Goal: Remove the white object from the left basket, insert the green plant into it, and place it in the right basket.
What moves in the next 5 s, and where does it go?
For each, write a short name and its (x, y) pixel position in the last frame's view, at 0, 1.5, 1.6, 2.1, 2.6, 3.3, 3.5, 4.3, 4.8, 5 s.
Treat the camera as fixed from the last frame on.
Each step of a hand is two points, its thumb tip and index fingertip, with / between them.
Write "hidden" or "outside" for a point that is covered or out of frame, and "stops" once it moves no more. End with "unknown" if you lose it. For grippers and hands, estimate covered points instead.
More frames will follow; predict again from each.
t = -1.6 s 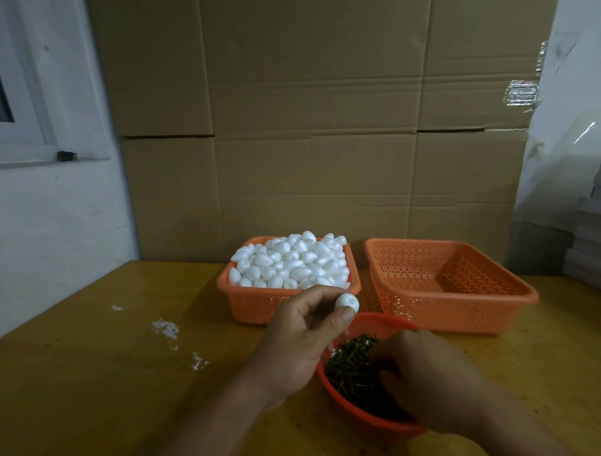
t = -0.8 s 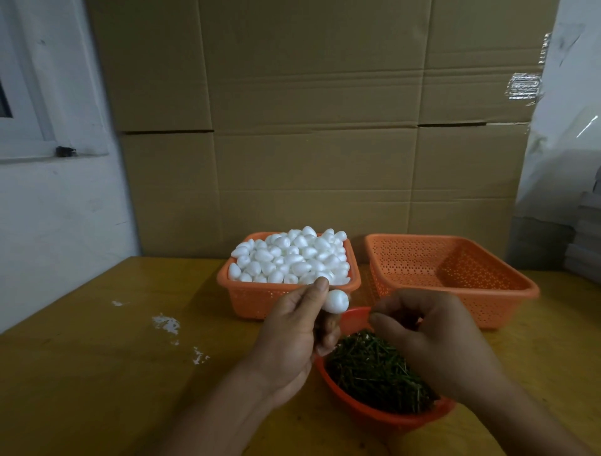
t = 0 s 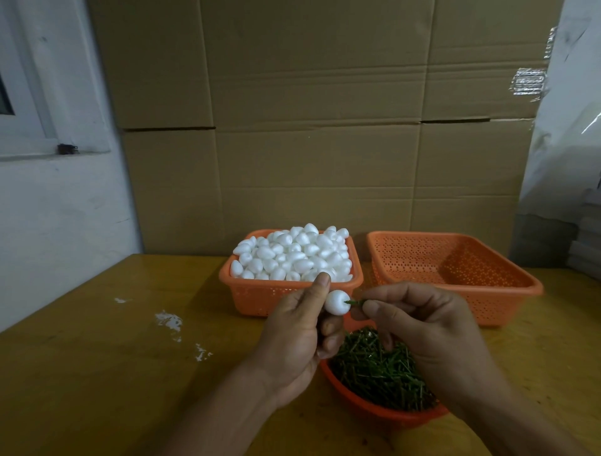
white foam bud: (337, 302) (349, 290) (348, 291) (347, 289) (402, 240) hidden hidden hidden hidden hidden
green plant stem: (354, 303) hidden hidden hidden (413, 244) hidden hidden hidden hidden hidden
left hand: (331, 276)/(347, 301) (357, 290)/(360, 308) (356, 289)/(356, 312) (353, 285)/(358, 308) (337, 300)/(352, 322) (358, 313)/(358, 333) (357, 311)/(358, 329) (301, 249)/(305, 240) (308, 259)/(307, 255) (305, 258)/(304, 255)
right hand: (369, 311)/(358, 303) (358, 313)/(355, 307) (357, 313)/(352, 310) (358, 310)/(354, 306) (416, 246)/(411, 247) (418, 271)/(424, 277) (424, 271)/(428, 279) (412, 281)/(403, 271) (405, 300)/(396, 292) (403, 301)/(394, 296)

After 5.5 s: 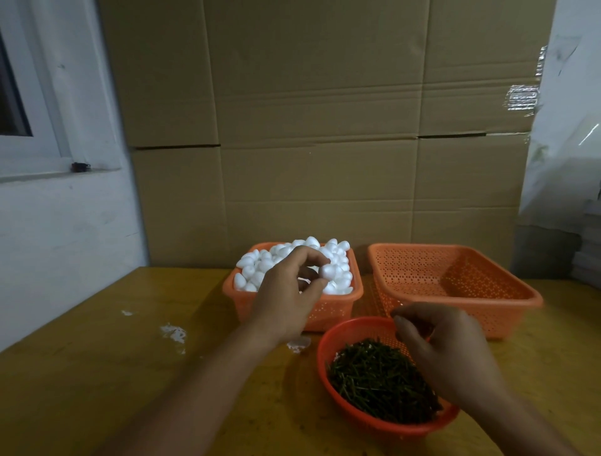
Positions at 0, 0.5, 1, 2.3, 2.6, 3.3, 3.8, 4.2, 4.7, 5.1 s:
white foam bud: (328, 272) (339, 305) (345, 307) (332, 319) (333, 322) (339, 329) (347, 316) (344, 315) (343, 316) (360, 290)
green plant stem: hidden hidden hidden (354, 324) (350, 326) (350, 332) hidden hidden hidden (372, 301)
left hand: (327, 275)/(329, 269) (339, 301)/(351, 290) (348, 313)/(359, 308) (328, 294)/(338, 326) (328, 295)/(339, 332) (335, 299)/(345, 331) (347, 317)/(357, 321) (350, 313)/(354, 318) (346, 314)/(356, 321) (350, 311)/(354, 304)
right hand: (396, 317)/(386, 312) (366, 355)/(365, 355) (374, 373)/(373, 372) (362, 337)/(353, 321) (360, 337)/(355, 330) (354, 344)/(347, 337) (357, 336)/(358, 335) (353, 333)/(356, 338) (352, 334)/(355, 341) (372, 307)/(371, 310)

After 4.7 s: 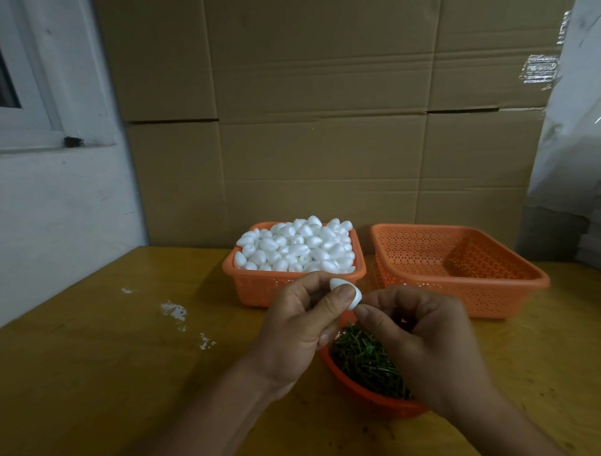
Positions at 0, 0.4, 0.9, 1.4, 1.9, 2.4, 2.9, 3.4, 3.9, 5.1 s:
white foam bud: (347, 292) (365, 267) (406, 247) hidden hidden hidden hidden hidden (307, 242) (348, 292)
left hand: (350, 290)/(360, 298) (355, 287)/(359, 281) (368, 313)/(353, 327) (362, 314)/(359, 329) (352, 315)/(359, 319) (317, 280)/(316, 275) (257, 241)/(278, 233) (260, 243)/(280, 240) (305, 243)/(311, 235) (348, 294)/(362, 291)
right hand: (356, 311)/(359, 318) (378, 284)/(375, 288) (407, 251)/(416, 254) (417, 261)/(426, 267) (422, 247)/(420, 261) (387, 294)/(376, 279) (380, 304)/(368, 289) (374, 313)/(363, 297) (374, 314)/(363, 300) (373, 349)/(376, 347)

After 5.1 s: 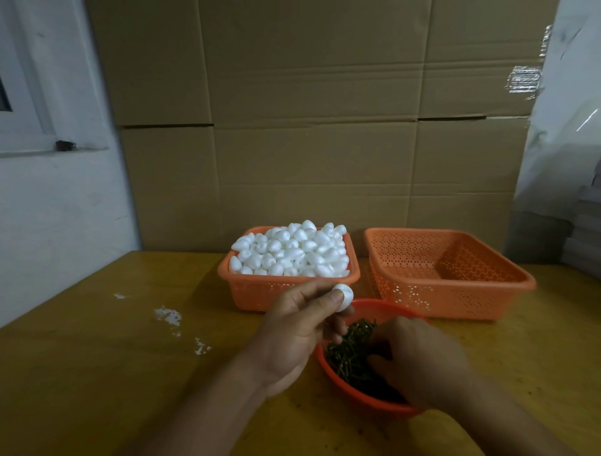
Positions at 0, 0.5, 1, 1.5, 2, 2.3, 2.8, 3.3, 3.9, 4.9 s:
white foam bud: (343, 296) (332, 296) (326, 296) (326, 298) (326, 303) (327, 306) (330, 311) (337, 300) (343, 298) (342, 297)
green plant stem: hidden hidden hidden (345, 304) (341, 308) (338, 310) (339, 315) (347, 307) (347, 306) (382, 266)
left hand: (343, 298)/(356, 295) (329, 281)/(341, 297) (319, 272)/(340, 299) (321, 275)/(334, 303) (321, 275)/(333, 309) (324, 276)/(333, 314) (331, 279)/(336, 316) (334, 290)/(345, 302) (340, 291)/(349, 306) (340, 284)/(349, 308)
right hand: (367, 352)/(370, 350) (366, 336)/(370, 343) (356, 316)/(372, 324) (354, 313)/(346, 303) (354, 318)/(347, 300) (346, 321)/(341, 304) (340, 324)/(343, 327) (351, 317)/(347, 319) (350, 315)/(349, 320) (344, 313)/(343, 320)

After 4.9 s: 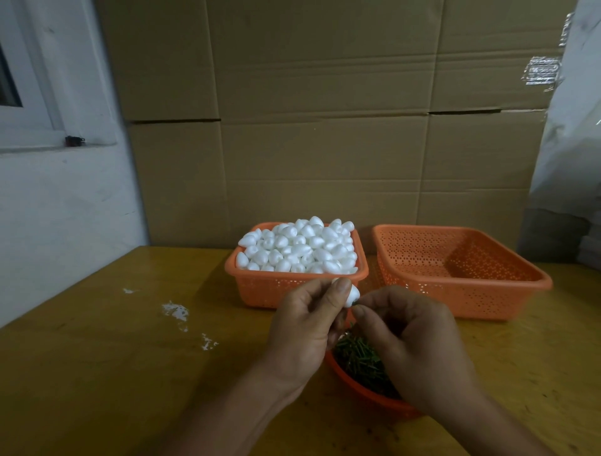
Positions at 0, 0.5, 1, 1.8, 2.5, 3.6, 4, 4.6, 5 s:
white foam bud: (351, 294) (396, 241) (414, 268) hidden hidden (314, 254) (344, 287) (357, 301) (350, 294)
green plant stem: (392, 263) (405, 248) hidden hidden hidden hidden hidden hidden hidden
left hand: (350, 281)/(359, 305) (344, 293)/(353, 316) (352, 292)/(335, 338) (356, 304)/(348, 323) (292, 260)/(285, 255) (316, 256)/(319, 246) (352, 286)/(356, 267) (370, 316)/(372, 293) (350, 288)/(362, 280)
right hand: (353, 311)/(353, 318) (407, 249)/(407, 255) (408, 269)/(436, 272) (416, 269)/(402, 275) (392, 311)/(381, 294) (389, 310)/(380, 298) (373, 333)/(373, 337) (389, 349)/(384, 350) (382, 326)/(390, 343)

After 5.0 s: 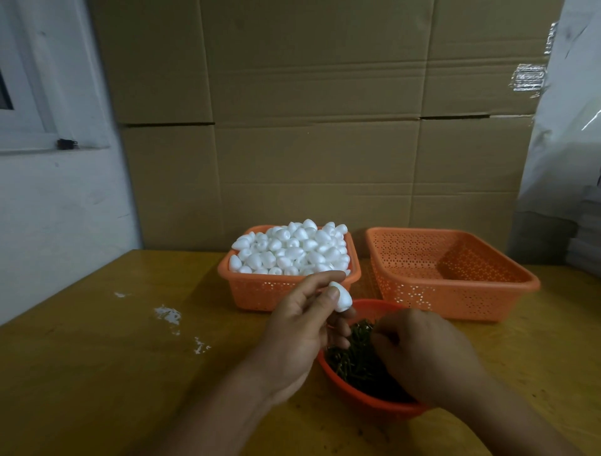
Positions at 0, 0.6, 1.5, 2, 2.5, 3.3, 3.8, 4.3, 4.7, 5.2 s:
white foam bud: (341, 296) (331, 296) (337, 306) (344, 297) (343, 292) (348, 290) (405, 247) hidden hidden hidden
green plant stem: hidden (349, 300) (348, 306) (354, 305) (353, 301) (361, 297) hidden hidden hidden hidden
left hand: (341, 290)/(353, 282) (331, 276)/(342, 300) (345, 287)/(344, 310) (340, 287)/(355, 301) (343, 293)/(354, 300) (340, 288)/(356, 295) (349, 307)/(350, 320) (340, 311)/(351, 317) (346, 315)/(351, 317) (350, 317)/(334, 325)
right hand: (373, 328)/(381, 345) (359, 301)/(360, 317) (353, 315)/(347, 298) (358, 318)/(353, 313) (357, 314)/(352, 305) (359, 303)/(357, 308) (405, 246)/(417, 256) (418, 274)/(422, 279) (418, 257)/(419, 272) (380, 307)/(371, 286)

